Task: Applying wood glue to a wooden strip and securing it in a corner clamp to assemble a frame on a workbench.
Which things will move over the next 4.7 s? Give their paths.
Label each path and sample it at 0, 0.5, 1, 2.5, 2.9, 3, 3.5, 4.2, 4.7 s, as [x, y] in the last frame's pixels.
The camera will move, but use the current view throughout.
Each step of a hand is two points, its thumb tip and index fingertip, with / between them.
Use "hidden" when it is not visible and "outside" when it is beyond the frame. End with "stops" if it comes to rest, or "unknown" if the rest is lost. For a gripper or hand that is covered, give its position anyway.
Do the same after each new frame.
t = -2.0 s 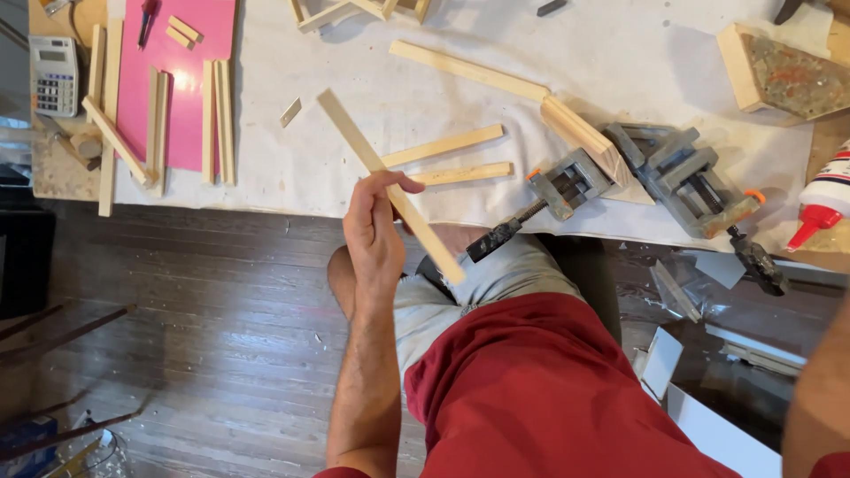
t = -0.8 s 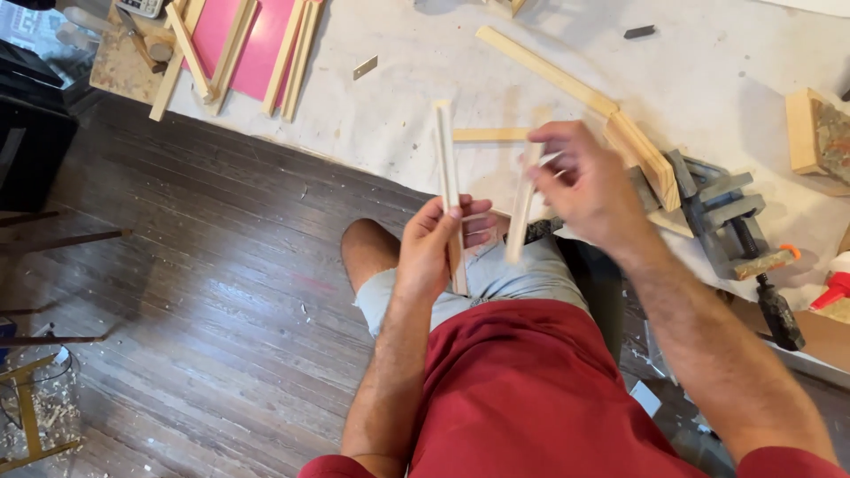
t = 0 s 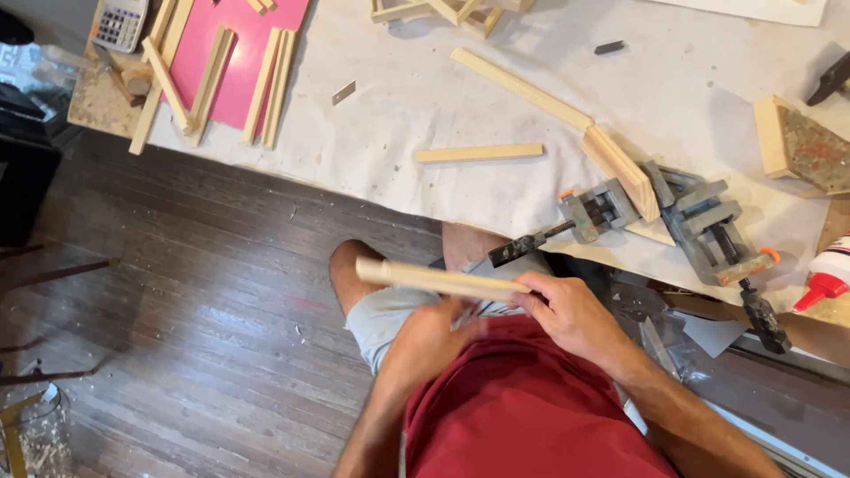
long mitred wooden strip: [445, 280] [501, 282] [498, 293] [494, 293] [512, 300] [520, 303] [527, 324] stops
short mitred wooden strip: [432, 274] [507, 273] [499, 268] [489, 274] [507, 269] [515, 270] [525, 294] stops
white glue bottle with red nozzle: [835, 263] [835, 263] [835, 263] outside outside outside [764, 212] [753, 223] [752, 225]
left hand: [487, 327]/[477, 324] [501, 301]/[502, 286] [527, 273]/[529, 265] [499, 284]/[495, 285] [517, 283]/[512, 285] [525, 285]/[517, 287] [536, 306]/[529, 314] stops
right hand: [515, 297]/[513, 299] [521, 281]/[525, 253] [522, 251]/[531, 235] outside outside outside [726, 239]/[766, 164] [695, 242]/[759, 161] [682, 241]/[740, 158]

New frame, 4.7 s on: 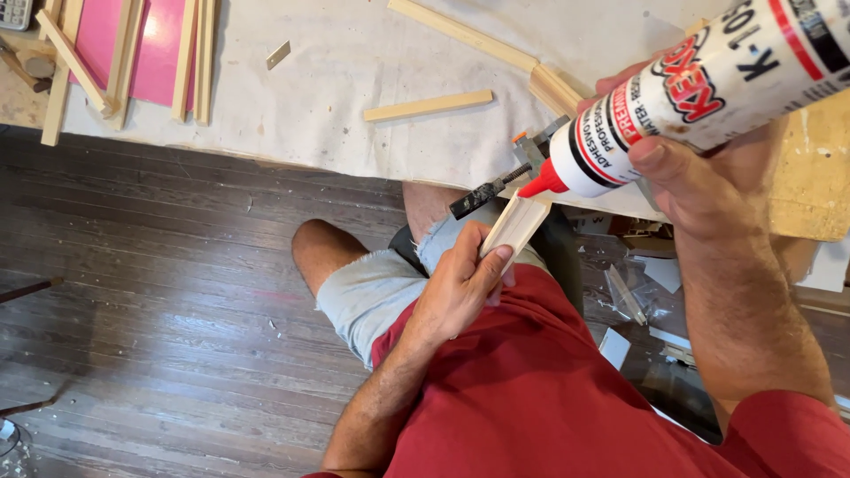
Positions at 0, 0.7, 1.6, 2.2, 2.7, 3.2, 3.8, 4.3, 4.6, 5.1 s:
long mitred wooden strip: [502, 263] [502, 265] [495, 263] [497, 262] [496, 261] [496, 258] [499, 247] [517, 221] [537, 202] [570, 197]
short mitred wooden strip: [494, 238] [493, 237] [489, 236] [488, 236] [487, 234] [487, 233] [488, 222] [505, 196] [526, 183] [558, 172]
white glue bottle with red nozzle: [697, 93] [708, 91] [728, 101] [743, 104] [749, 106] [740, 108] [845, 80] hidden hidden hidden
left hand: [505, 246]/[501, 255] [506, 247]/[500, 255] [502, 245]/[494, 254] [503, 245]/[494, 254] [502, 245]/[495, 252] [500, 243]/[493, 251] [498, 228]/[491, 240] [518, 199]/[510, 213] [540, 186]/[529, 201] [565, 187]/[563, 194]
right hand: [634, 141]/[682, 45] [634, 140]/[689, 51] [650, 147]/[719, 55] [662, 153]/[716, 69] [667, 159]/[706, 75] [665, 165]/[701, 83] outside/[739, 94] unknown

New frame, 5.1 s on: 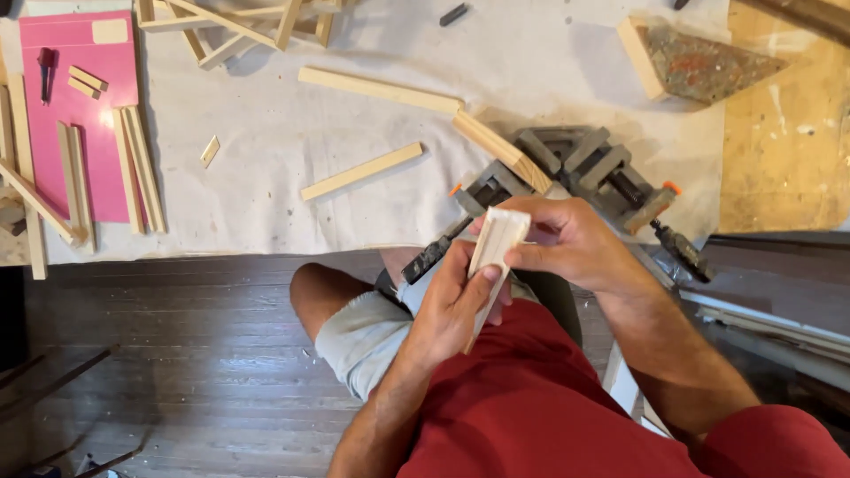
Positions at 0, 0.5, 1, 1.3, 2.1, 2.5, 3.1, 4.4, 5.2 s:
long mitred wooden strip: [494, 281] [467, 290] [445, 321] [443, 332] [449, 331] [450, 331] [451, 334] [477, 314] [460, 312]
short mitred wooden strip: [478, 256] [453, 269] [432, 289] [431, 301] [435, 307] [433, 307] [434, 310] [464, 285] [446, 283]
paint-stained triangular wooden block: [691, 64] [691, 64] [691, 64] [691, 64] [691, 64] [691, 64] [691, 64] [691, 64] [629, 36]
left hand: [490, 265]/[495, 268] [466, 280]/[471, 279] [442, 303]/[450, 304] [442, 317]/[446, 316] [444, 324]/[444, 326] [444, 324]/[446, 321] [444, 325]/[443, 330] [474, 296]/[470, 301] [457, 291]/[455, 298]
right hand: [504, 268]/[484, 226] [475, 254]/[469, 223] [447, 302]/[457, 242] [453, 328]/[450, 277] [453, 348]/[452, 276] [439, 383]/[427, 313] [480, 348]/[481, 279] [695, 115]/[730, 82] [620, 94]/outside

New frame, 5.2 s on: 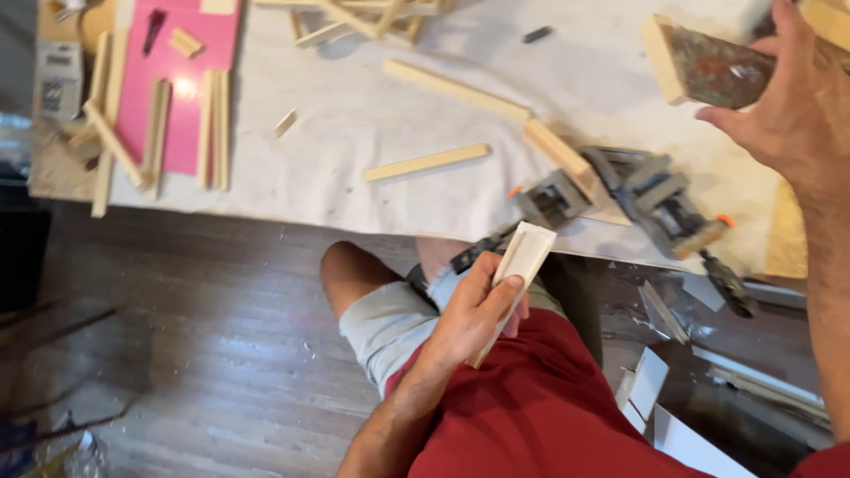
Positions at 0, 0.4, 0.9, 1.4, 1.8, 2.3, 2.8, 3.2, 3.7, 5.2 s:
long mitred wooden strip: [514, 297] [450, 302] [442, 294] [475, 281] [513, 280] [549, 271] outside outside [722, 101] [736, 124]
short mitred wooden strip: [505, 268] [436, 277] [429, 273] [454, 251] [481, 249] [531, 244] [479, 198] [542, 134] [577, 163] [449, 212]
paint-stained triangular wooden block: [711, 69] [350, 144] [326, 145] stops
grey metal corner clamp: [624, 193] [624, 193] [624, 193] [633, 191] [622, 186] [669, 184] [682, 179] stops
thick bevelled wooden block: [563, 155] [563, 155] [563, 155] [563, 155] [563, 155] [563, 155] [563, 155] [581, 161] [615, 186] [618, 187]
left hand: [515, 276]/[510, 284] [437, 286]/[437, 291] [426, 278]/[435, 275] [479, 261]/[484, 263] [527, 259]/[528, 264] [570, 251]/[562, 253] [533, 211]/[525, 214] [539, 151]/[558, 130] [584, 182]/[593, 161] [452, 211]/[445, 192]
right hand: [693, 121]/[764, 9] [375, 168]/[329, 99] [437, 169]/[446, 174] [704, 253]/[701, 285] [639, 213]/[715, 157] [686, 212]/[713, 157] outside outside [751, 142]/[739, 139] [753, 212]/[725, 247]

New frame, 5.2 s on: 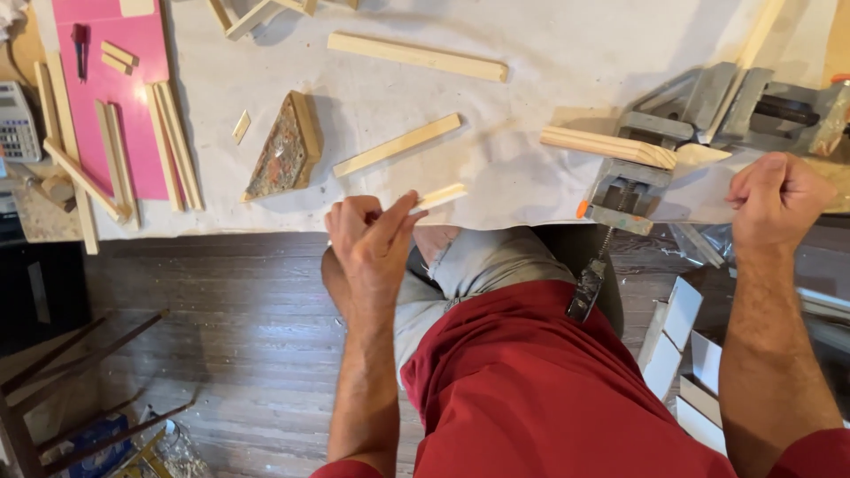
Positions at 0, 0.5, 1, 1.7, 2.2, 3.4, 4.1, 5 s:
short mitred wooden strip: [428, 202] [391, 189] [388, 205] [386, 173] stops
medium mitred wooden strip: [397, 145] [397, 145] [397, 145] [570, 120] [549, 135] [598, 134] [608, 133] [597, 133]
thick bevelled wooden block: [608, 147] [608, 147] [608, 147] [608, 147] [608, 147] [624, 154] [656, 161] [656, 161]
left hand: [422, 209]/[410, 193] [385, 195]/[406, 197] [388, 218]/[402, 214] [372, 181]/[396, 175] [499, 144]/[528, 106] [567, 147]/[603, 128] [563, 115]/[589, 120] [307, 98]/[273, 62]
right hand: [775, 151]/[743, 193] [776, 153]/[758, 184] [443, 149]/[423, 118] [580, 188]/[557, 164] [747, 132]/[729, 122] [773, 162]/[767, 164] [768, 161]/[764, 165] [757, 180]/[758, 209]

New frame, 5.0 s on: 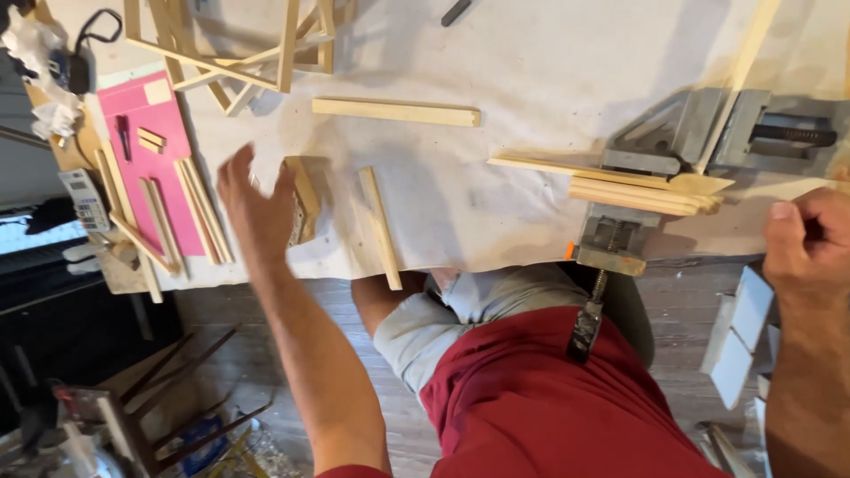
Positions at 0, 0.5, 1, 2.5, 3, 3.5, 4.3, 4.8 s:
long mitred wooden strip: [746, 60] [746, 60] [764, 23] [726, 69] stops
medium mitred wooden strip: [582, 170] [582, 170] [582, 170] [579, 177] [677, 268] stops
paint-stained triangular wooden block: [300, 202] [425, 126] [686, 109] [648, 137] [666, 132] [666, 132] [709, 151] [701, 168]
grey metal corner clamp: [677, 149] [677, 149] [677, 149] [677, 149] [677, 149] [677, 149] [729, 193] [724, 207]
left hand: [292, 172]/[258, 145] [454, 192]/[406, 117] [697, 179]/[688, 82] [516, 164]/[536, 156] [510, 192]/[533, 136] [668, 194]/[621, 96] [765, 224]/[680, 160] [765, 239]/[674, 183]
right hand: [781, 203]/[787, 234] [816, 83]/[830, 80] [776, 34]/outside [634, 181]/[623, 112] [719, 175]/[719, 170] [612, 311]/[596, 297] [712, 347]/[674, 362] [734, 355]/[687, 366]

